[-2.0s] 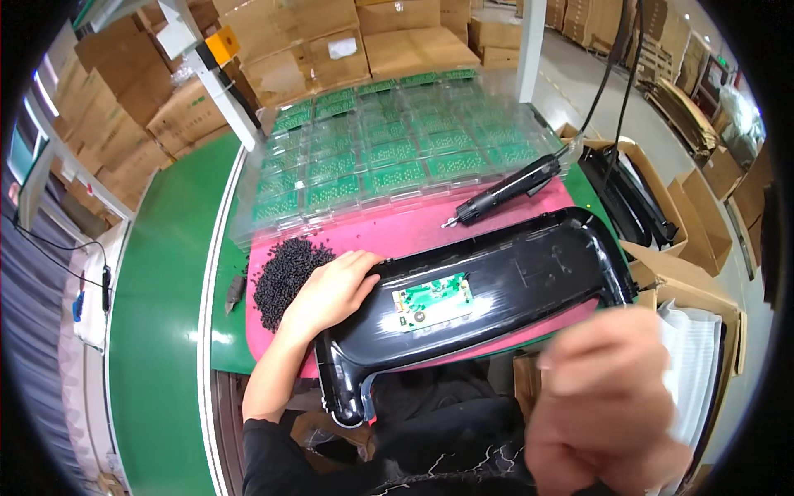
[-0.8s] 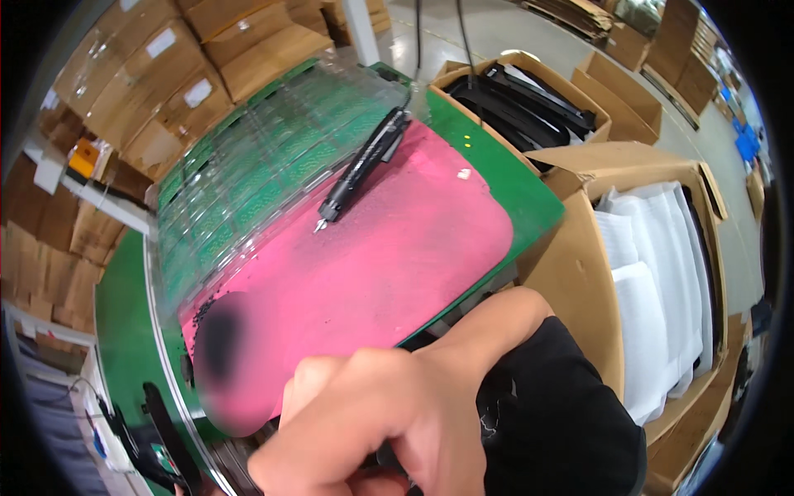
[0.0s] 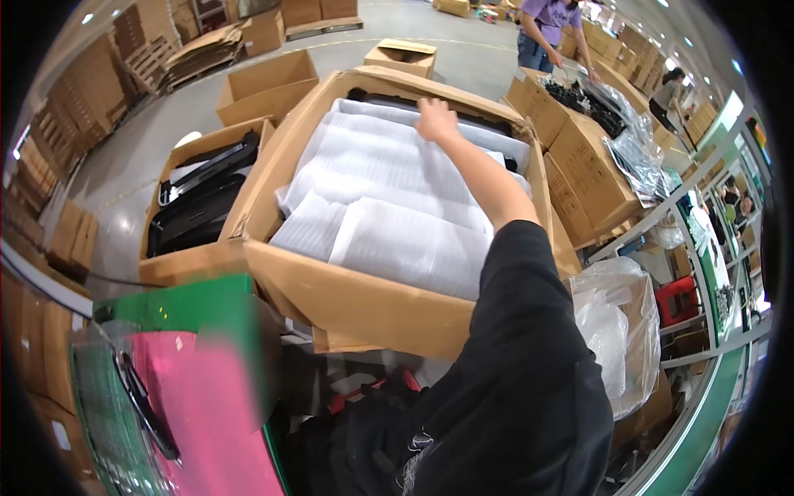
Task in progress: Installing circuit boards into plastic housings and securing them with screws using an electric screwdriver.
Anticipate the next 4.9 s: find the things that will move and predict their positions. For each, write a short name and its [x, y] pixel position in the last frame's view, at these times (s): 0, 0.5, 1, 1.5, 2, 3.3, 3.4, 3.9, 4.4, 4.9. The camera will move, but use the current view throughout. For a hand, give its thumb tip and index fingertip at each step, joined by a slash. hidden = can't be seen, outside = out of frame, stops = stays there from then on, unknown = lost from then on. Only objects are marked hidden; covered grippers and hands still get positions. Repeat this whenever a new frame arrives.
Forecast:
black plastic housing: [416, 108] [423, 117] [411, 111] [381, 41] [246, 469] outside outside stops
left hand: outside [212, 488]/[205, 483] outside [353, 435]/[299, 433] outside outside outside outside outside outside
right hand: [412, 128]/[419, 107] [435, 125]/[457, 116] [443, 131]/[463, 117] outside [282, 426]/[219, 454] [120, 492]/[101, 488] unknown

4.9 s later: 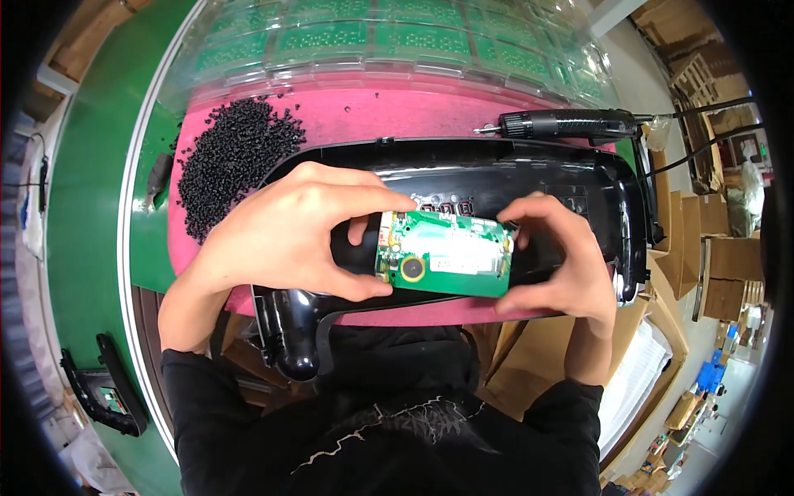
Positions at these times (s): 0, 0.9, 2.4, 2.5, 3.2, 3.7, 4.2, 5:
green circuit board: [445, 253] [424, 215] [414, 219] stops
black electric screwdriver: [568, 124] [568, 124] [585, 98] [587, 107] [583, 222] [557, 240] [606, 204] [597, 169]
left hand: [371, 282]/[422, 209] [361, 255]/[385, 186] [297, 121]/[299, 105] [315, 128]/[317, 110] [376, 204]/[377, 190] [379, 216]/[375, 197] [365, 206]/[359, 197] [372, 243]/[367, 226]
right hand: [499, 303]/[507, 227] [481, 244]/[480, 186] [662, 67]/[609, 30] [685, 82]/[628, 35] [720, 296]/[695, 205] [664, 354]/[655, 223] [666, 199]/[609, 136] [599, 144]/[542, 103]

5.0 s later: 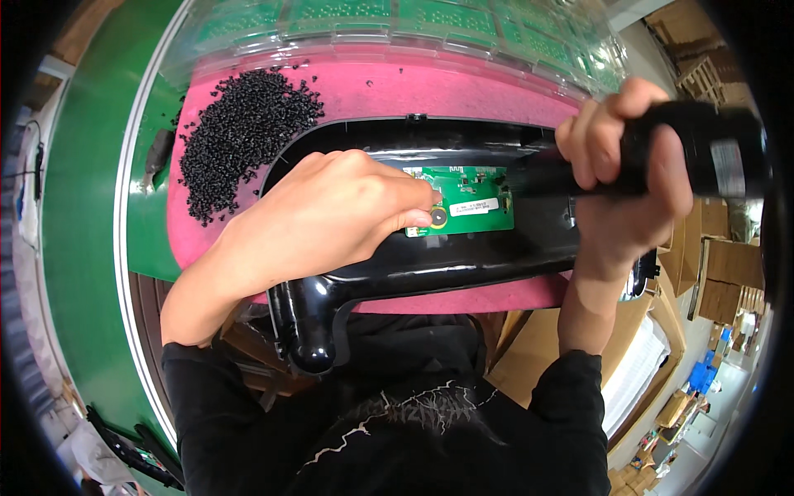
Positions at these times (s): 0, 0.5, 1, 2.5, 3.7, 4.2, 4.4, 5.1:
black electric screwdriver: [639, 159] [614, 219] [607, 201] [592, 125] [608, 200] [603, 208] [606, 216] [642, 233]
left hand: [417, 225]/[409, 208] [434, 216]/[432, 196] [416, 177]/[414, 161] [399, 164]/[390, 154] [428, 198]/[422, 187] [429, 164]/[408, 161] [427, 190]/[422, 167] [442, 239]/[445, 198]
right hand: [669, 139]/[616, 96] [745, 285]/[725, 202] [718, 260]/[676, 153] [546, 165]/[513, 27] [663, 347]/[659, 109] [561, 369]/[549, 136] [523, 391]/[522, 137] [723, 368]/[745, 186]

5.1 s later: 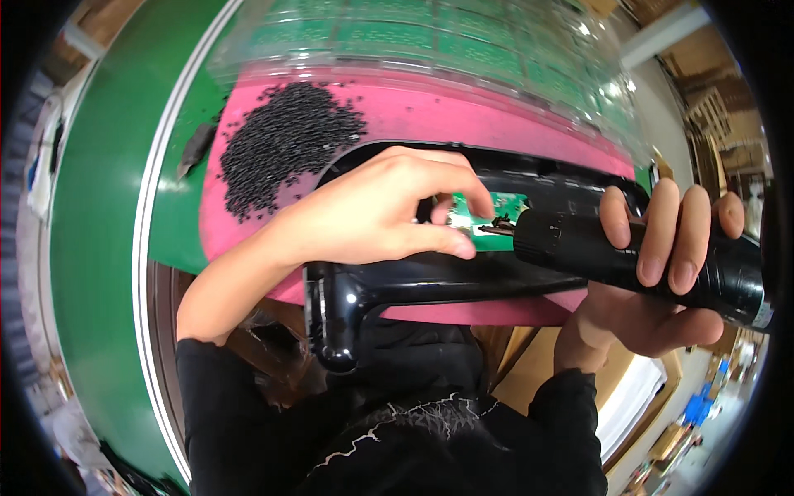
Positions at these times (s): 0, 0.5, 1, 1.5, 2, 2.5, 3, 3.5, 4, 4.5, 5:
black plastic housing: [478, 248] [478, 248] [478, 248] [470, 231] [511, 189] [78, 167] [68, 298] stops
green circuit board: [486, 221] [486, 221] [486, 221] [486, 221] [426, 227] hidden hidden hidden [86, 302] stops
black electric screwdriver: [639, 258] [656, 238] [648, 238] [625, 165] [622, 163] stops
left hand: [465, 254]/[471, 218] [418, 252]/[456, 198] [428, 249]/[453, 201] [406, 166]/[406, 144] [223, 205]/[234, 180] [74, 254]/[80, 225] [78, 216]/[80, 197] [146, 185]/[143, 165] [297, 155]/[303, 159] [353, 194]/[368, 198] [351, 226]/[374, 226]
right hand: [702, 369]/[727, 220] [655, 314]/[656, 181] [646, 316]/[641, 185] [671, 170]/[655, 150] [673, 309]/[703, 346] [637, 237]/[676, 230] [539, 257]/[566, 246] [644, 399]/[653, 397] [609, 442]/[602, 442] [617, 399]/[608, 405] [635, 378]/[635, 382]

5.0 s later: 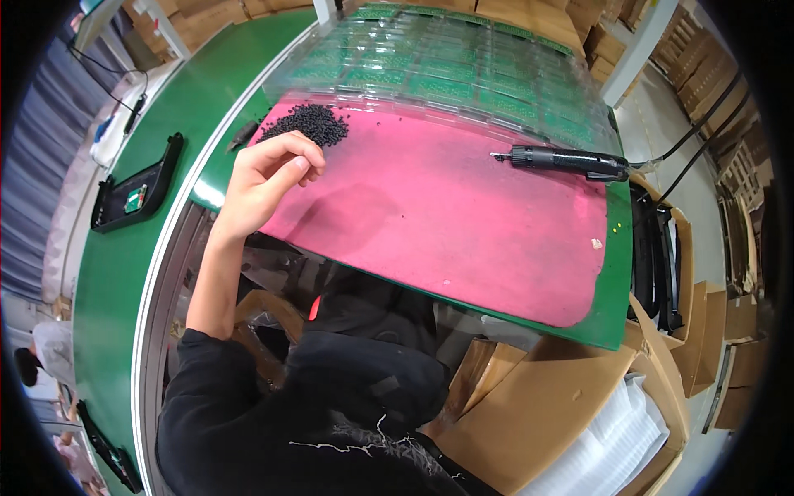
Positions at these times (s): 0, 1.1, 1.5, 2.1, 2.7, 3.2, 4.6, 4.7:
black plastic housing: hidden [585, 299] [442, 234] [435, 239] [423, 221] stops
green circuit board: hidden hidden hidden [488, 24] [374, 44] [376, 236] [412, 193] [412, 192]
left hand: [307, 161]/[320, 164] [437, 175]/[459, 136] [391, 165]/[401, 156] [393, 168]/[391, 161] [378, 105]/[371, 57] [344, 253]/[403, 249] [364, 217]/[388, 175] [364, 217]/[389, 176]
right hand: [640, 451]/[639, 456] [633, 370]/[625, 360] [528, 181]/[525, 186] [493, 42]/[492, 30] [419, 106]/[413, 69] [427, 264]/[433, 233] [453, 241]/[460, 192] [454, 241]/[460, 192]

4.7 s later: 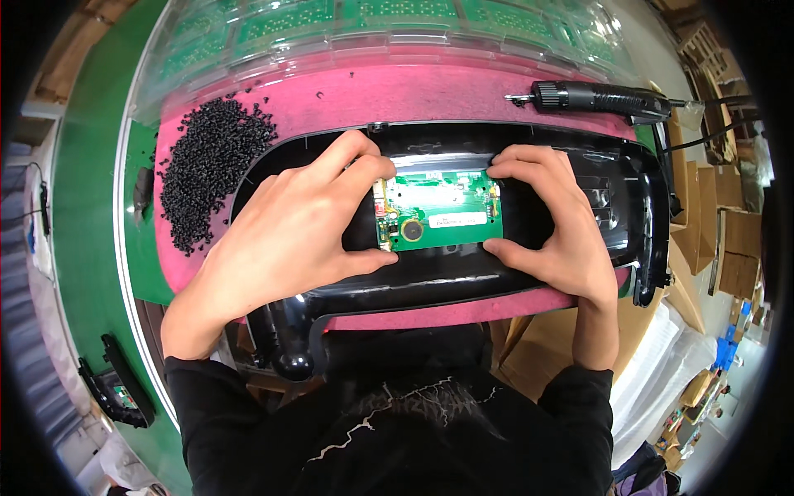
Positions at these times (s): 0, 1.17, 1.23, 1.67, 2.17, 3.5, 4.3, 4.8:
green circuit board: [439, 210] [407, 213] stops
black electric screwdriver: [599, 99] [599, 99] [599, 99] [576, 28] [656, 105] [609, 223] [513, 133] [542, 232]
left hand: [367, 254]/[380, 179] [260, 88]/[257, 78] [265, 90]/[263, 81] [261, 93]/[257, 88] [344, 139]/[349, 129] [346, 219]/[373, 209] [320, 201]/[365, 193] [379, 220]/[384, 191]
right hand: [501, 243]/[500, 177] [665, 129]/[677, 97] [662, 124]/[669, 93] [609, 28]/[645, 23] unknown

